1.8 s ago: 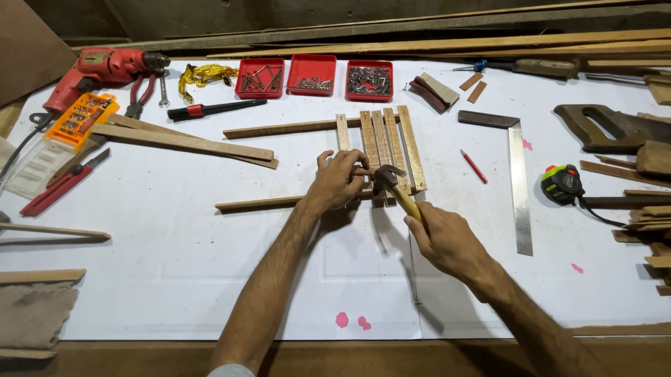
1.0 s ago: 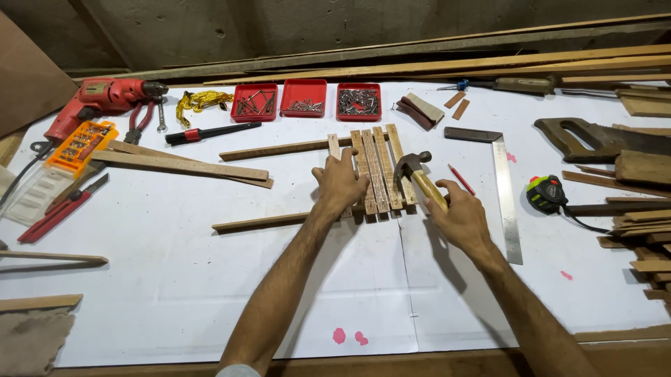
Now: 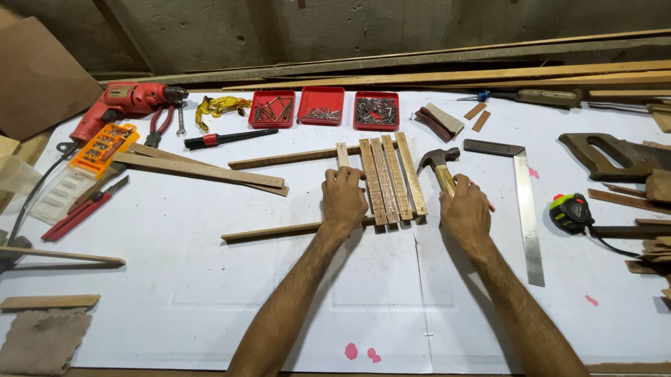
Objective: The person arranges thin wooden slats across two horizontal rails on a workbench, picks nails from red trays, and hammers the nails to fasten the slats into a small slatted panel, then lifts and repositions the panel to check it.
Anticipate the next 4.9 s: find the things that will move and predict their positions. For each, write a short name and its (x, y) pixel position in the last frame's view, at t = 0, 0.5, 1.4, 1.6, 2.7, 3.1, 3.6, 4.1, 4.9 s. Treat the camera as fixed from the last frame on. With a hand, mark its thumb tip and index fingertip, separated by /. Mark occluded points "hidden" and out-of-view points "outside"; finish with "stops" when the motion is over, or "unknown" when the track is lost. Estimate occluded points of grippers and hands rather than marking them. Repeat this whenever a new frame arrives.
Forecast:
slatted wooden panel with two rails: (368, 183) (370, 183) (368, 183) (368, 184) (389, 148) stops
left hand: (355, 191)/(362, 177) (360, 191)/(344, 169) (359, 191)/(337, 167) (358, 193)/(337, 169) (631, 243)/(636, 231) outside outside outside outside
right hand: (441, 194)/(457, 179) (416, 195)/(425, 188) (416, 192)/(420, 189) (416, 194)/(420, 190) outside outside outside outside outside

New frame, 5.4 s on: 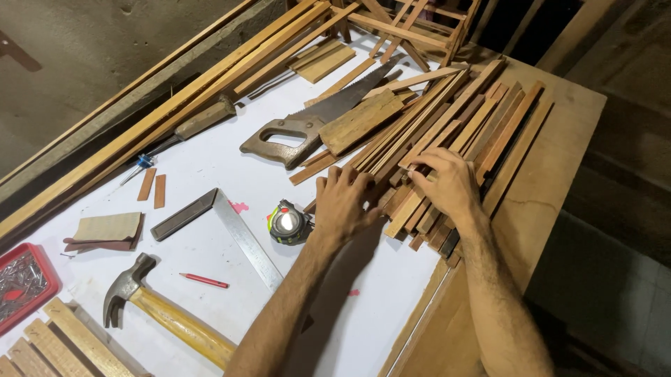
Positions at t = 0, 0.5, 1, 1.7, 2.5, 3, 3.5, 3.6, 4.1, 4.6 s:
slatted wooden panel with two rails: (38, 362) (38, 362) (38, 362) (38, 362) (38, 362) (38, 362) outside outside outside outside
short pale wooden slat: hidden hidden (368, 176) (342, 139) (253, 174) (111, 354) outside outside outside outside
left hand: (381, 212)/(370, 181) (366, 210)/(358, 206) (330, 176)/(323, 188) (314, 187)/(314, 181) (248, 225)/(251, 218) outside outside outside outside outside
right hand: (412, 176)/(415, 161) (415, 167)/(418, 157) (419, 161)/(418, 153) (395, 173)/(393, 152) (260, 218)/(256, 213) outside outside outside outside outside

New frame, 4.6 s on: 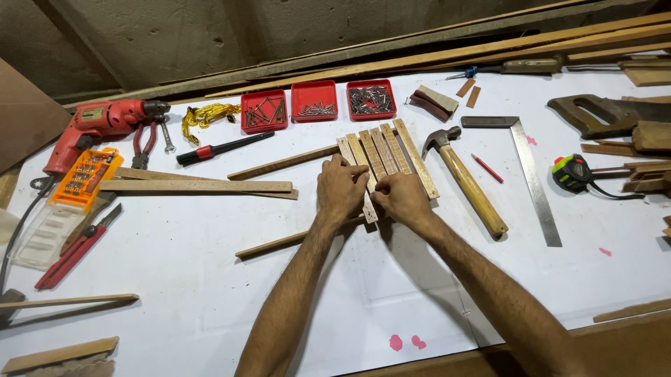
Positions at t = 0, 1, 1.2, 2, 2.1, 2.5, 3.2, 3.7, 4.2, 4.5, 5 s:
small steel nail: hidden hidden hidden hidden hidden hidden hidden hidden (401, 120) (423, 144) (368, 136)
left hand: (368, 177)/(365, 171) (362, 171)/(339, 148) (361, 172)/(338, 148) (360, 157)/(348, 143) (365, 151)/(359, 143) (363, 109)/(360, 107) (358, 100)/(357, 94) (359, 98)/(358, 91) (402, 124)/(401, 120) (425, 148)/(422, 144) (368, 136)/(367, 132)
right hand: (375, 194)/(377, 189) (375, 194)/(378, 188) (375, 194)/(378, 189) (379, 179)/(381, 174) (384, 159)/(385, 155) (380, 107)/(376, 105) (366, 99)/(364, 96) (371, 100)/(368, 94) (404, 122)/(408, 115) (436, 163)/(448, 153) (446, 157)/(452, 158)

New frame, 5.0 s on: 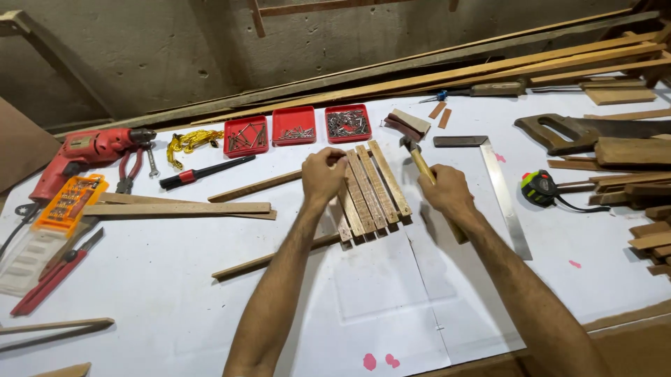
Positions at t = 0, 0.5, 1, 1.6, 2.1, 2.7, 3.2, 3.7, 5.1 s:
claw hammer with wooden handle: (433, 185) (387, 187) (391, 189) (377, 180) (370, 178) (368, 176) (390, 172) (427, 182) (425, 207)
slatted wooden panel with two rails: (355, 195) (355, 195) (355, 195) (355, 195) (355, 195) (355, 195) (355, 195) (353, 189) (340, 186)
small steel nail: (345, 157) (331, 153) (334, 155) (333, 156) (331, 157) (332, 156) hidden hidden hidden
left hand: (344, 158)/(344, 153) (330, 153)/(328, 151) (333, 154)/(331, 154) (333, 158)/(332, 156) (329, 158)/(332, 157) (331, 157)/(329, 155) (330, 157)/(324, 144) (340, 182)/(315, 167) (329, 127)/(331, 123)
right hand: (420, 176)/(427, 177) (374, 171)/(370, 183) (376, 172)/(372, 182) (357, 167)/(360, 159) (349, 161)/(353, 166) (351, 163)/(355, 168) (375, 164)/(380, 152) (417, 183)/(429, 169) (355, 125)/(355, 124)

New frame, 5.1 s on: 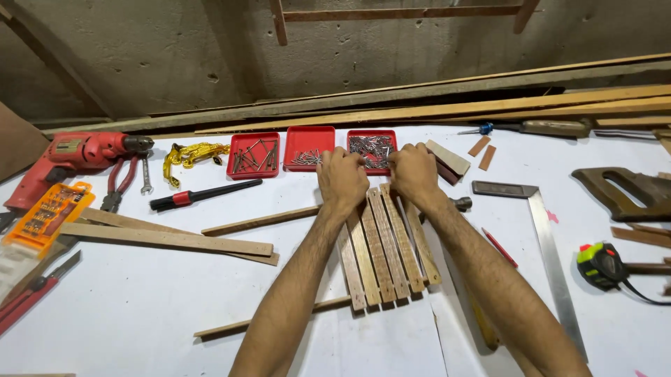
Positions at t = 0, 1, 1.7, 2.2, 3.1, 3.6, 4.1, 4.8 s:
claw hammer with wooden handle: (464, 270) (464, 270) (464, 270) (464, 270) (466, 243) (426, 268) (421, 263) (415, 249)
small steel nail: hidden (355, 155) (363, 142) (379, 165) (370, 270) (375, 269) (375, 272) (372, 260)
left hand: (360, 168)/(363, 163) (348, 159)/(348, 153) (361, 144)/(358, 144) (371, 163)/(369, 162) (369, 276)/(368, 269) (373, 277)/(371, 268) (374, 279)/(373, 269) (367, 269)/(368, 260)
right hand: (390, 164)/(389, 162) (363, 154)/(362, 151) (366, 149)/(367, 147) (383, 167)/(385, 165) (454, 248)/(462, 247) (410, 292)/(420, 269) (403, 279)/(415, 263) (397, 257)/(407, 247)

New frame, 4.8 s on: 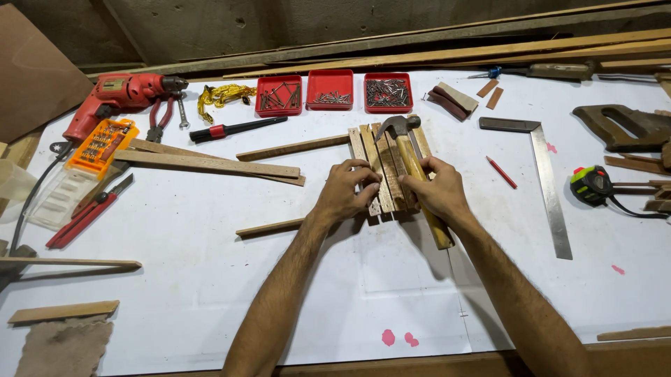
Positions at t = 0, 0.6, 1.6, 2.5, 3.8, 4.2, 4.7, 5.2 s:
claw hammer with wooden handle: (419, 178) (420, 185) (431, 193) (442, 225) (433, 229) (462, 195) (467, 165) (472, 172)
slatted wooden panel with two rails: (377, 170) (377, 170) (377, 170) (377, 170) (377, 170) (377, 167) (379, 163) (381, 140)
short pale wooden slat: (376, 168) (376, 168) (376, 168) (376, 168) (376, 168) (376, 168) (374, 163) (372, 139)
small steel nail: (381, 182) (383, 189) (385, 194) (385, 196) (381, 192) hidden hidden hidden
left hand: (376, 189)/(377, 183) (383, 198)/(380, 189) (384, 202)/(382, 194) (384, 205)/(384, 195) (378, 193)/(378, 180) (370, 168)/(367, 159) (368, 160)/(359, 150) (366, 140)/(359, 115)
right hand: (403, 178)/(412, 173) (405, 186)/(414, 180) (418, 193)/(417, 186) (435, 224)/(429, 218) (425, 227)/(418, 222) (450, 196)/(456, 179) (463, 174)/(474, 159) (433, 156)/(424, 157)

